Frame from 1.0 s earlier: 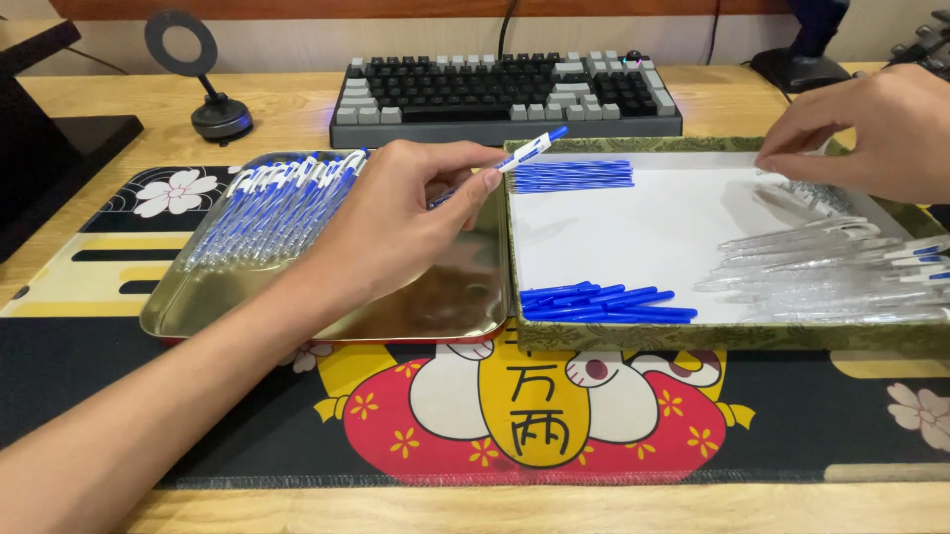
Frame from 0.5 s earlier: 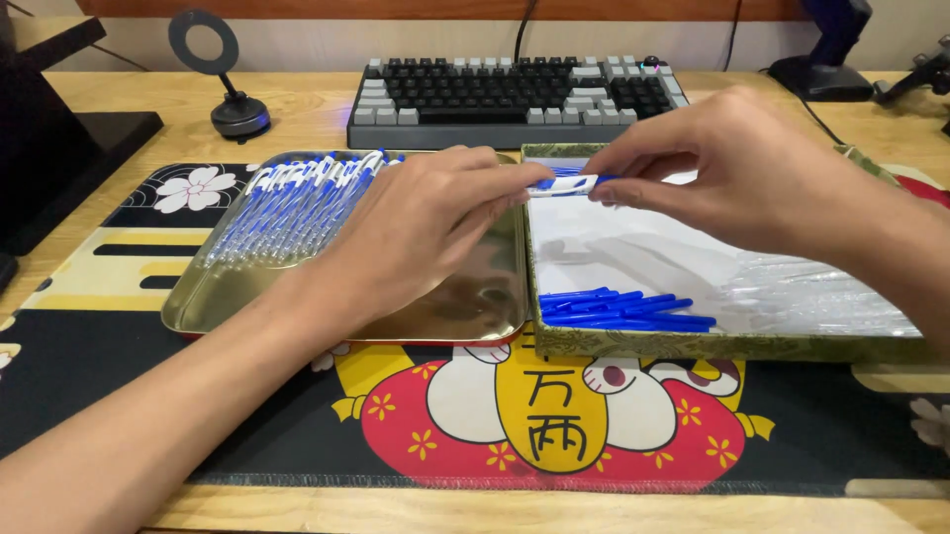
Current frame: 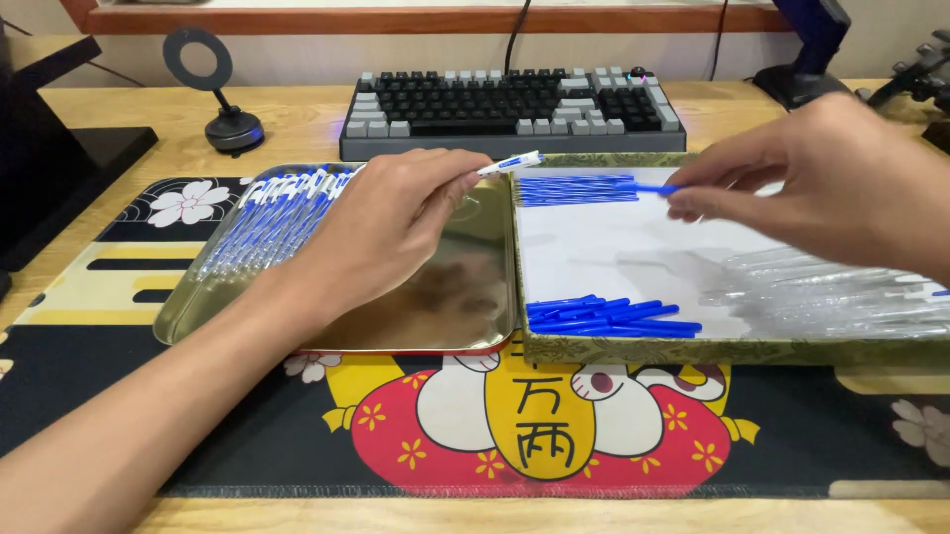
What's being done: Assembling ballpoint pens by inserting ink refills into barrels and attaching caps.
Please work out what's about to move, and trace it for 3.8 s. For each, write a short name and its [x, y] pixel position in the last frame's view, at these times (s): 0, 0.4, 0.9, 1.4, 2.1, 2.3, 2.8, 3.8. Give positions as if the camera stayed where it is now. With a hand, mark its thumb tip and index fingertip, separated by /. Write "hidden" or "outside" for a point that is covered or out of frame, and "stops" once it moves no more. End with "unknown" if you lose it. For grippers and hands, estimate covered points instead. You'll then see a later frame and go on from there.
clear pen barrel with white clip: [490, 169] [498, 189] [518, 213] [527, 228] [517, 217] [516, 218] [518, 219] [528, 219]
blue pen cap: [662, 190] [606, 304] hidden hidden hidden hidden hidden hidden
thin blue ink refill: hidden hidden hidden [539, 227] [626, 194] [661, 166] [579, 186] hidden
left hand: [470, 182]/[492, 172] [486, 199]/[507, 189] [499, 225]/[529, 204] [504, 242]/[538, 212] [489, 228]/[520, 208] [490, 231]/[521, 205] [495, 231]/[522, 209] [478, 219]/[534, 213]
right hand: [677, 209]/[672, 199] [599, 332]/[576, 321] [592, 239]/[574, 203] [575, 249]/[586, 262] [709, 191]/[695, 190] [728, 168]/[720, 173] [617, 188]/[647, 187] [569, 247]/[562, 249]

